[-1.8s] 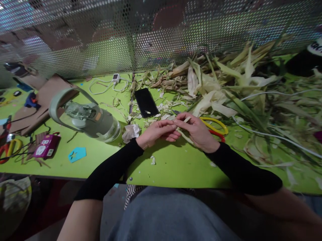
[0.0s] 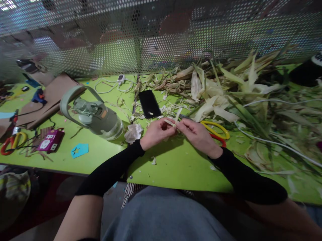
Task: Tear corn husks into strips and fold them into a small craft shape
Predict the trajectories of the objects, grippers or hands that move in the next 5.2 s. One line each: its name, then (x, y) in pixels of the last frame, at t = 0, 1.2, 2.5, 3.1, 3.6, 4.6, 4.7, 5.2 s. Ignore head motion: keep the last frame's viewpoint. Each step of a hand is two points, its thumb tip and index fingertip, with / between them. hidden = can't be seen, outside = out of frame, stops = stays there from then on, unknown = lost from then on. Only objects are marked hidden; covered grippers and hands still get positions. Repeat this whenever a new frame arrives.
left hand: (179, 128)/(175, 127) (173, 121)/(170, 125) (176, 118)/(171, 126) (177, 127)/(174, 128) (174, 125)/(171, 127) (180, 128)/(174, 127) (179, 129)/(175, 129) (174, 133)/(174, 131)
right hand: (175, 123)/(185, 133) (170, 126)/(175, 126) (175, 125)/(178, 128) (175, 122)/(176, 125) (176, 122)/(176, 125) (174, 124)/(174, 123) stops

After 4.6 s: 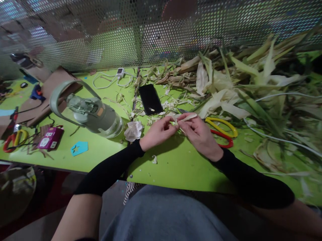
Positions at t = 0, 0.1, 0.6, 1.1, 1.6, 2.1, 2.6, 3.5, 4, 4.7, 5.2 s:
folded pale corn husk strips: (178, 123) (177, 123) (177, 125) (177, 122) (178, 127) (176, 120) (171, 119) (171, 121) (172, 119) (174, 121) (175, 121)
left hand: (183, 126)/(177, 125) (183, 127)/(178, 126) (177, 131)/(177, 128) (179, 119)/(178, 121) (180, 128)/(177, 127) (175, 121)/(178, 121) (175, 119)/(174, 118) (174, 118)/(172, 119) (178, 120)/(175, 118) (173, 122)/(172, 120) (181, 124)/(176, 123)
right hand: (177, 121)/(177, 120) (178, 120)/(177, 119) (177, 121)/(178, 120) (179, 118)/(180, 120) (178, 120)/(181, 125) (180, 114)/(181, 121) (176, 118)/(180, 120) (176, 121)/(176, 123) (176, 123)/(174, 123) (174, 126)/(173, 126) (177, 122)/(176, 122)

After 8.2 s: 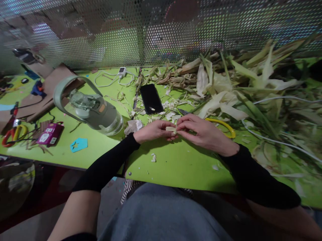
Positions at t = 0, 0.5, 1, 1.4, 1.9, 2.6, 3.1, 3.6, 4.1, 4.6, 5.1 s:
folded pale corn husk strips: (174, 130) (174, 129) (174, 125) (176, 120) (177, 123) (178, 126) (178, 127) (173, 121) (173, 121) (175, 122) (177, 122)
left hand: (179, 134)/(182, 132) (179, 135)/(180, 134) (178, 129)/(181, 128) (177, 124)/(179, 118) (176, 132)/(179, 119) (183, 129)/(181, 126) (184, 127)/(180, 132) (180, 122)/(173, 125) (172, 121)/(173, 121) (175, 123)/(170, 124) (173, 123)/(170, 125)
right hand: (178, 131)/(176, 133) (177, 131)/(176, 132) (178, 125)/(177, 125) (179, 121)/(178, 119) (172, 128)/(172, 125) (176, 120)/(174, 121) (181, 115)/(174, 119) (174, 124)/(182, 134) (177, 117)/(177, 120) (173, 123)/(176, 125) (172, 125)/(172, 117)

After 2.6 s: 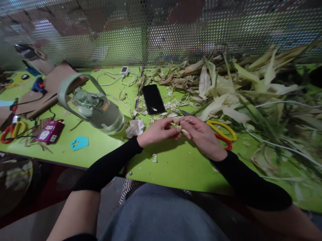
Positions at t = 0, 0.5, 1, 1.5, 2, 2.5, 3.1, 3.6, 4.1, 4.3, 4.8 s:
folded pale corn husk strips: (180, 127) (181, 128) (175, 122) (175, 122) (177, 123) (179, 123) (182, 126) (182, 125) (179, 126) (178, 125) (180, 130)
left hand: (185, 131)/(184, 127) (187, 128)/(182, 134) (183, 123)/(175, 126) (174, 122)/(176, 122) (178, 124)/(172, 125) (176, 124)/(172, 126) (182, 124)/(169, 132) (178, 123)/(170, 128) (184, 132)/(180, 129) (185, 129)/(179, 130) (177, 133)/(181, 134)
right hand: (179, 121)/(176, 122) (184, 116)/(176, 120) (177, 125)/(184, 136) (180, 119)/(179, 122) (175, 124)/(178, 126) (175, 126)/(174, 118) (173, 130)/(176, 134) (179, 125)/(178, 132) (178, 123)/(175, 121) (179, 123)/(178, 124) (185, 116)/(183, 123)

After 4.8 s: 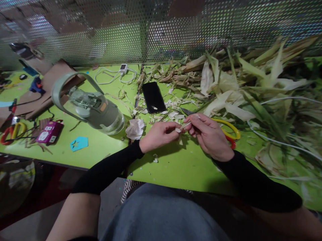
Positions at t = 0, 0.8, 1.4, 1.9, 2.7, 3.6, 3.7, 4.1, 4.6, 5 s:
folded pale corn husk strips: (181, 129) (177, 124) (175, 125) (177, 126) (181, 130) (178, 120) (176, 120) (176, 123) stops
left hand: (178, 132)/(182, 133) (176, 129)/(177, 129) (182, 130)/(176, 128) (174, 129)/(176, 128) (187, 135)/(183, 137) (177, 122)/(177, 120) (177, 122)/(176, 119) (180, 123)/(175, 122) (180, 125)/(180, 122) (183, 127)/(178, 124)
right hand: (186, 115)/(184, 122) (179, 128)/(191, 137) (178, 131)/(190, 140) (180, 120)/(181, 124) (179, 122)/(184, 129) (180, 120)/(181, 120) (178, 122)/(179, 122) (178, 122)/(181, 127) stops

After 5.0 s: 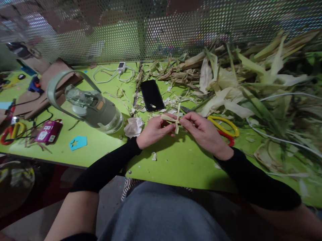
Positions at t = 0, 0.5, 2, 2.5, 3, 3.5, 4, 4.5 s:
folded pale corn husk strips: (177, 120) (177, 119) (179, 124) (179, 122) (177, 123) (178, 125) (173, 114) (178, 120)
left hand: (181, 125)/(177, 122) (182, 122)/(178, 123) (178, 129)/(178, 131) (180, 119)/(182, 126) (179, 119)/(180, 122) (184, 125)/(182, 129) (170, 112)/(175, 112) (174, 125)/(177, 120)
right hand: (177, 119)/(181, 125) (178, 127)/(187, 138) (179, 117)/(183, 125) (181, 113)/(182, 122) (175, 125)/(172, 127) (181, 127)/(188, 136) (178, 119)/(179, 121) (176, 122)/(187, 131)

